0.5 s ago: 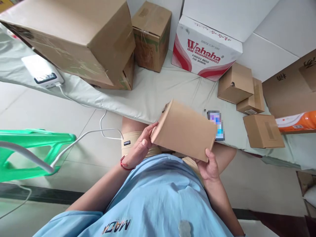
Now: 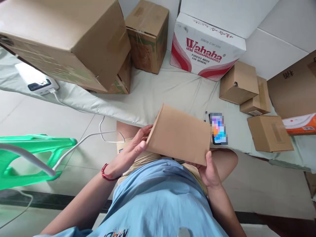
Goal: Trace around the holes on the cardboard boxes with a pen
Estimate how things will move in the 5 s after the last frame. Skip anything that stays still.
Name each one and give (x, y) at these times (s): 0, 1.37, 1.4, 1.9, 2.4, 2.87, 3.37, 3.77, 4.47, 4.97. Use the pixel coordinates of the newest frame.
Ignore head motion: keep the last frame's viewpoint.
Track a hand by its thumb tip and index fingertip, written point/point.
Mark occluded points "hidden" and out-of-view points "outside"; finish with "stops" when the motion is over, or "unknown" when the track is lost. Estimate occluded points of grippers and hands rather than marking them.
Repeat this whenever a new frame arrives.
plain cardboard box with a corner hole: (180, 134) (186, 127) (188, 127) (202, 142) (199, 153) (186, 147) (196, 142) (164, 126) (159, 114) (188, 113)
black ballpoint pen: (205, 117) (205, 117) (205, 117) (205, 117) (205, 117) (205, 117) (205, 117) (205, 117) (205, 117) (231, 141)
left hand: (145, 139)/(155, 128) (156, 143)/(157, 140) (159, 145)/(158, 140) (170, 153)/(170, 132) (158, 144)/(162, 139) (145, 142)/(150, 128) (152, 157)/(163, 132) (142, 144)/(136, 117) (171, 147)/(154, 137) (192, 141)/(191, 132)
right hand: (209, 149)/(197, 142) (236, 171)/(218, 147) (237, 168)/(220, 147) (231, 163)/(228, 151) unknown

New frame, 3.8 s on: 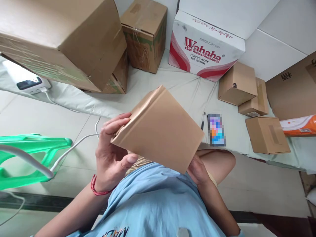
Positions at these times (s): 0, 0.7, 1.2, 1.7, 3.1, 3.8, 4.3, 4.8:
plain cardboard box with a corner hole: (160, 129) (158, 118) (186, 117) (184, 117) (187, 127) stops
black ballpoint pen: (203, 122) (203, 122) (229, 144) (262, 152) (263, 157) (248, 177) (250, 176) (251, 175)
left hand: (136, 149)/(130, 121) (166, 154)/(148, 143) (189, 145)/(188, 137) (193, 143)/(201, 141) (195, 154)/(203, 162) stops
right hand: (190, 154)/(180, 151) (202, 129)/(207, 130) (214, 136)/(219, 141) (238, 146)/(240, 143) (223, 147)/(221, 144) (214, 156)/(215, 152) unknown

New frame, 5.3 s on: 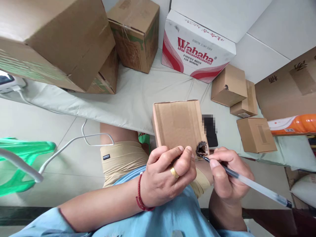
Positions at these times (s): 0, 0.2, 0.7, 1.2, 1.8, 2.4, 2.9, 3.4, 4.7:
plain cardboard box with a corner hole: (179, 127) (179, 126) (174, 122) (140, 109) (146, 111) (163, 109) (172, 113) (175, 110) (191, 87)
black ballpoint pen: (247, 181) (250, 181) (269, 179) (193, 141) (184, 129) stops
smartphone: (210, 130) (210, 130) (210, 130) (210, 130) (208, 128) (210, 131) (205, 139) (209, 130) (231, 113)
left hand: (188, 156)/(193, 163) (186, 156)/(193, 164) (182, 152)/(188, 156) (122, 138)/(113, 127) (140, 137)/(114, 110) (131, 125)/(123, 99) (146, 115)/(146, 106) (161, 119)/(154, 102) (184, 87)/(186, 68)
right hand: (211, 161)/(208, 162) (214, 160)/(211, 162) (241, 158)/(240, 159) (193, 136)/(191, 129) (201, 137)/(216, 131) (203, 139)/(215, 136) (204, 146)/(196, 130) (207, 134)/(200, 122) (202, 124)/(229, 113)

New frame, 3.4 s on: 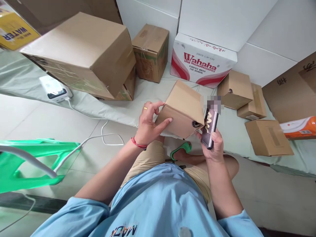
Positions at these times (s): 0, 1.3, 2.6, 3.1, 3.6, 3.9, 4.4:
plain cardboard box with a corner hole: (182, 111) (195, 91) (183, 92) (185, 90) (145, 87) (138, 88) (137, 89)
smartphone: (210, 124) (233, 110) (230, 131) (228, 132) stops
left hand: (170, 118)/(165, 104) (190, 92)/(190, 76) (174, 105)/(167, 91) (191, 103)/(187, 83) (162, 97)/(149, 79) (159, 101)/(157, 87) (161, 118)/(162, 119)
right hand: (211, 131)/(205, 122) (206, 122)/(231, 112) (219, 136)/(234, 133) (223, 136)/(234, 132) (226, 138)/(229, 135) (228, 140)/(229, 138) (242, 141)/(244, 139)

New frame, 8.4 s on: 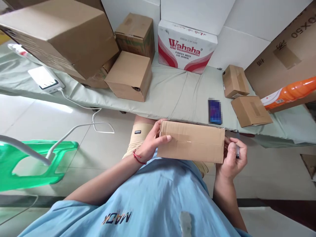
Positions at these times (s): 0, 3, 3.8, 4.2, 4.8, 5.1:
smaller taped cardboard box with a corner hole: (192, 142) (204, 135) (191, 119) (181, 112) (167, 100) (167, 100)
black ballpoint pen: (234, 149) hidden (222, 148) (218, 137) (216, 128) (215, 114)
left hand: (172, 136)/(170, 123) (166, 136)/(165, 141) (152, 130)/(161, 120) (159, 137)/(154, 121) (153, 124)/(151, 119) (184, 99)/(187, 98)
right hand: (231, 145)/(230, 142) (234, 148)/(232, 144) (229, 151)/(220, 142) (205, 143)/(212, 131) (211, 118)/(214, 124) (235, 114)/(221, 113)

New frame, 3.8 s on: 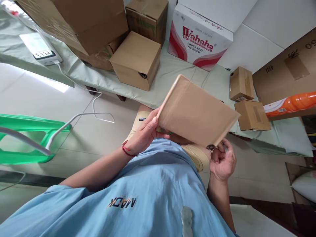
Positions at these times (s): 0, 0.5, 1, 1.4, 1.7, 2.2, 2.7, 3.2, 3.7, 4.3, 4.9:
smaller taped cardboard box with a corner hole: (197, 113) (187, 105) (173, 91) stops
black ballpoint pen: (224, 146) (221, 135) (221, 126) (223, 113) (224, 118) (217, 111) (214, 118) (213, 120) (213, 118) (214, 115) (217, 117)
left hand: (158, 118)/(167, 110) (162, 127)/(157, 111) (156, 113)/(155, 108) (193, 92)/(195, 91) (196, 101)/(200, 93) (194, 99)/(201, 93) stops
right hand: (230, 150)/(221, 140) (206, 139)/(215, 129) (217, 116)/(218, 121) (244, 114)/(228, 112) (215, 113)/(218, 116) (207, 107)/(205, 112) (199, 112)/(201, 111) (198, 113)/(199, 113) (200, 112)/(201, 112) (202, 109)/(203, 111) (206, 110)/(206, 113)

